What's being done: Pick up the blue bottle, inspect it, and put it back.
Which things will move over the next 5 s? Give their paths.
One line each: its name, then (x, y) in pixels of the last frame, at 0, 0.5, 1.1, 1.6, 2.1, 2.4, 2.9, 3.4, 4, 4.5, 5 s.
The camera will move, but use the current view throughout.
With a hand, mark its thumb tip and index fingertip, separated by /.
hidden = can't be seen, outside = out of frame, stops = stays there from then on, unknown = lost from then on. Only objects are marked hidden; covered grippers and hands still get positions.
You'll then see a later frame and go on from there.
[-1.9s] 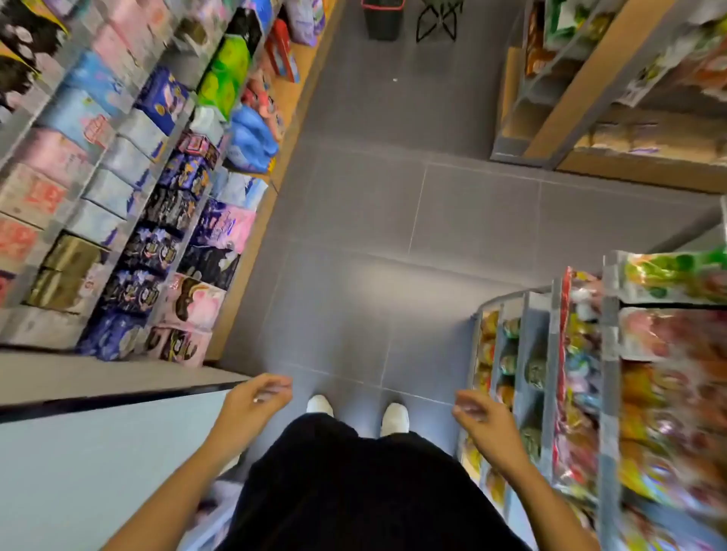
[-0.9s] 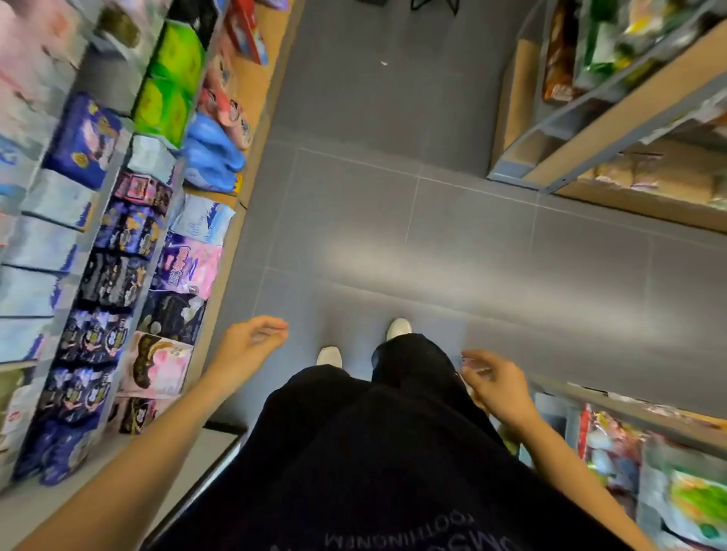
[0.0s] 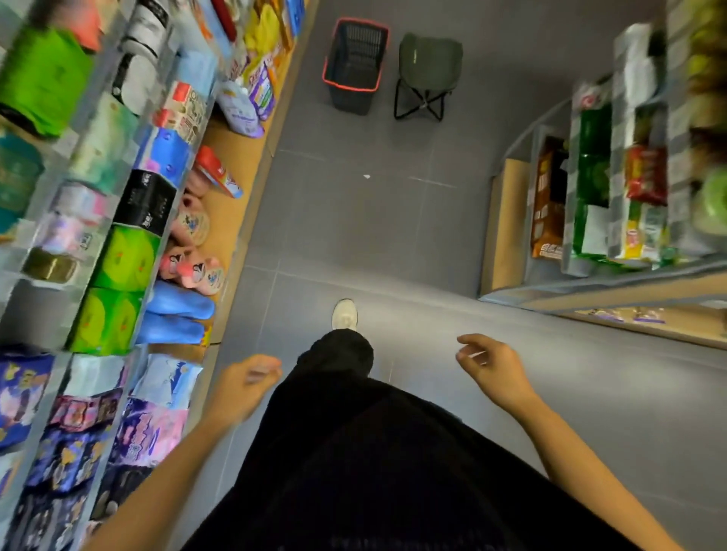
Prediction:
blue detergent bottle with white cap: hidden (291, 11) (291, 11) (291, 11) (291, 11) (291, 11) (291, 11) (291, 11) outside outside outside
left hand: (276, 375)/(279, 368) (306, 171)/(310, 163) (324, 10)/(322, 14) outside outside outside outside outside outside outside outside
right hand: (459, 357)/(457, 345) (469, 215)/(467, 209) outside/(461, 3) outside outside outside outside outside outside outside outside

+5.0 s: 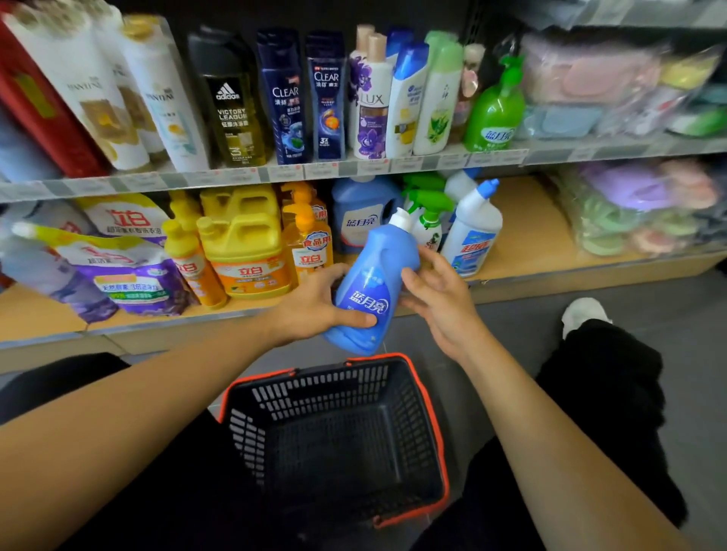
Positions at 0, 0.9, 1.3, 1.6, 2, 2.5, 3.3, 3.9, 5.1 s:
blue detergent bottle with white cap: (373, 284) (378, 319) (365, 323) (353, 347) (358, 372) (357, 356) (341, 268) (335, 266) (370, 290)
left hand: (375, 321)/(364, 285) (358, 251)/(370, 229) (352, 263)/(352, 233) (323, 294)/(318, 262) (323, 305)/(334, 271) (324, 301)/(308, 275) (336, 341)/(337, 311) (318, 270)/(304, 248) (354, 279)/(363, 254)
right hand: (399, 271)/(404, 250) (381, 290)/(374, 251) (358, 305)/(364, 265) (337, 334)/(347, 288) (357, 342)/(335, 301) (335, 342)/(344, 300) (352, 244)/(365, 218) (368, 265)/(379, 262) (357, 300)/(368, 269)

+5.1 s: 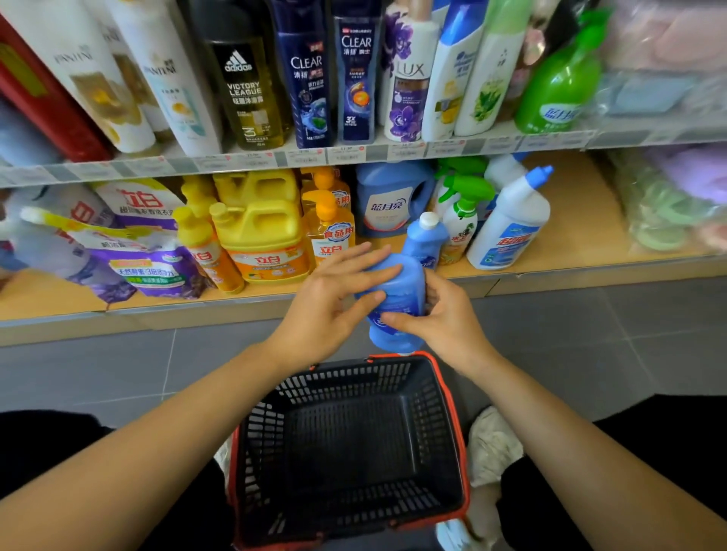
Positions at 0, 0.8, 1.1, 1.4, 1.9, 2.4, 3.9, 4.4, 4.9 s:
blue detergent bottle with white cap: (396, 302) (382, 307) (376, 293) (372, 280) (369, 273) (360, 265) (334, 332) (337, 338) (337, 338)
blue detergent bottle with white cap: (424, 242) (424, 242) (424, 242) (424, 242) (424, 242) (424, 242) (412, 257) (359, 275) (351, 279)
left hand: (380, 293)/(391, 264) (336, 292)/(336, 265) (371, 355)/(361, 318) (351, 335)/(334, 286) (332, 284)/(315, 265) (320, 264)/(317, 231) (338, 309)/(335, 299) (355, 310)/(340, 277) (339, 315)/(330, 277)
right hand: (382, 314)/(395, 275) (372, 307)/(383, 280) (378, 284)/(384, 264) (407, 259)/(401, 245) (414, 261)/(415, 251) (412, 265)/(406, 272) (419, 238)/(423, 227) (388, 237)/(389, 218) (388, 245)/(391, 256)

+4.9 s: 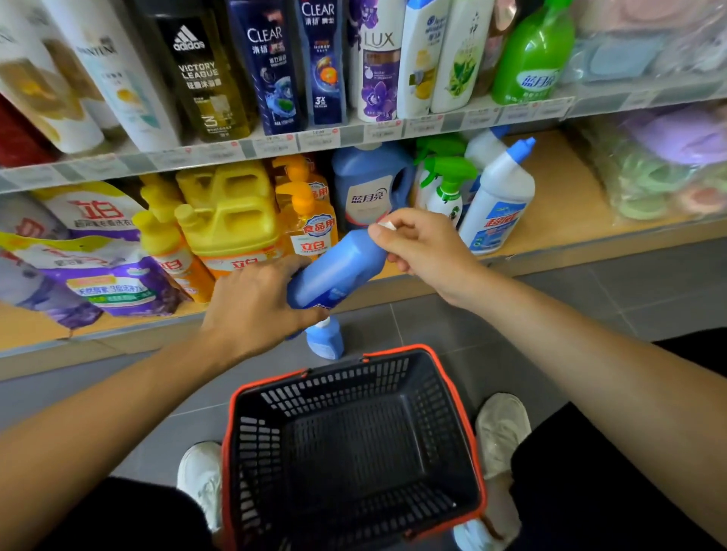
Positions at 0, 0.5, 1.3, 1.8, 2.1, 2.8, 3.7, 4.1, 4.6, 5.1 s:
blue detergent bottle with white cap: (337, 270) (346, 300) (348, 276) (334, 232) (324, 244) (370, 298) (341, 273) (341, 271) (334, 266) (327, 246)
left hand: (327, 311)/(313, 271) (332, 341)/(337, 297) (343, 305)/(335, 280) (315, 251)/(312, 223) (271, 221)/(251, 213) (340, 320)/(353, 277) (338, 306)/(332, 258) (337, 303)/(332, 250) (332, 294)/(329, 246) (319, 252)/(331, 244)
right hand: (373, 230)/(378, 242) (358, 252)/(360, 240) (392, 244)/(385, 220) (352, 313)/(358, 279) (363, 291)/(373, 248) (358, 287)/(358, 249) (366, 271)/(367, 255) (372, 251)/(375, 244) (374, 266)/(360, 234) (362, 305)/(369, 272)

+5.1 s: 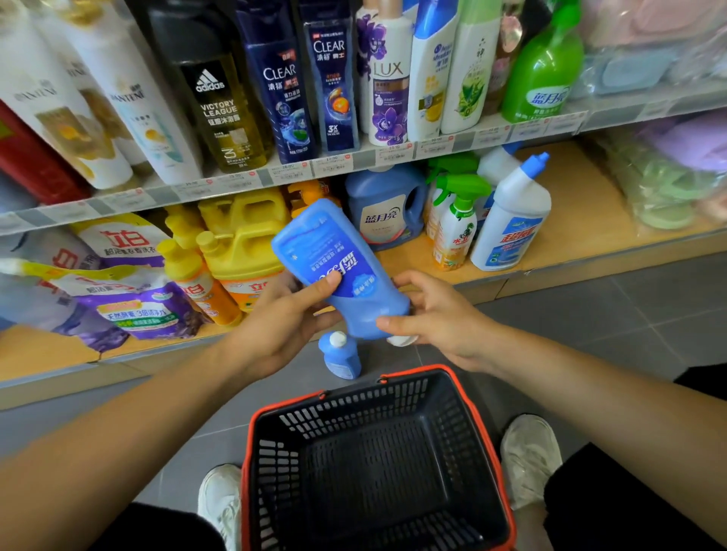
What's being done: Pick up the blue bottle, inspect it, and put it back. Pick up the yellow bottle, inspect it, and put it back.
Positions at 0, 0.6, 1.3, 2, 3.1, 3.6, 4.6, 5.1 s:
blue detergent bottle with white cap: (342, 270) (379, 293) (389, 345) (372, 348) stops
yellow-orange dish soap pump bottle: (326, 244) (326, 244) (313, 263) (319, 270) (358, 310) (359, 312) (351, 290) (353, 285)
left hand: (335, 276)/(346, 268) (320, 255)/(309, 204) (340, 264)/(334, 243) (331, 225)/(321, 205) (330, 275)/(343, 244) (334, 291)/(335, 262) (287, 235)/(291, 219) (318, 259)/(318, 246)
right hand: (379, 327)/(385, 294) (399, 291)/(399, 258) (396, 349)/(390, 328) (348, 289)/(348, 229) (366, 322)/(349, 259) (352, 333)/(344, 260) (359, 302)/(353, 238) (365, 282)/(364, 233)

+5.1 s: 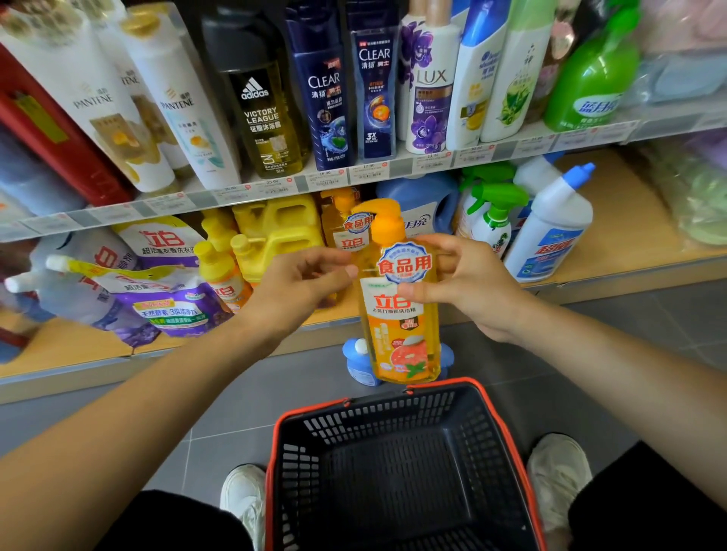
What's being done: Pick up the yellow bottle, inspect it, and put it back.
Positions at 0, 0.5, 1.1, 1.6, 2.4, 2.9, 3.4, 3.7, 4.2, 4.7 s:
yellow-orange dish soap pump bottle: (399, 301) (387, 284) (372, 288) (368, 277) (359, 298) (357, 323) (372, 308) (376, 309) (381, 286) (367, 284)
left hand: (354, 269)/(354, 255) (385, 340)/(372, 307) (359, 330)/(328, 273) (334, 298)/(301, 214) (365, 332)/(356, 247) (373, 293)/(344, 286) (353, 310)/(374, 286) (348, 303)/(356, 283) (360, 346)/(352, 303) (339, 333)/(336, 327)
right hand: (403, 295)/(401, 243) (419, 242)/(409, 237) (407, 319)/(388, 226) (397, 310)/(400, 242) (375, 328)/(369, 263) (367, 351)/(357, 277) (377, 324)/(372, 264) (379, 320)/(378, 258) (400, 267)/(399, 241) (396, 259)/(402, 237)

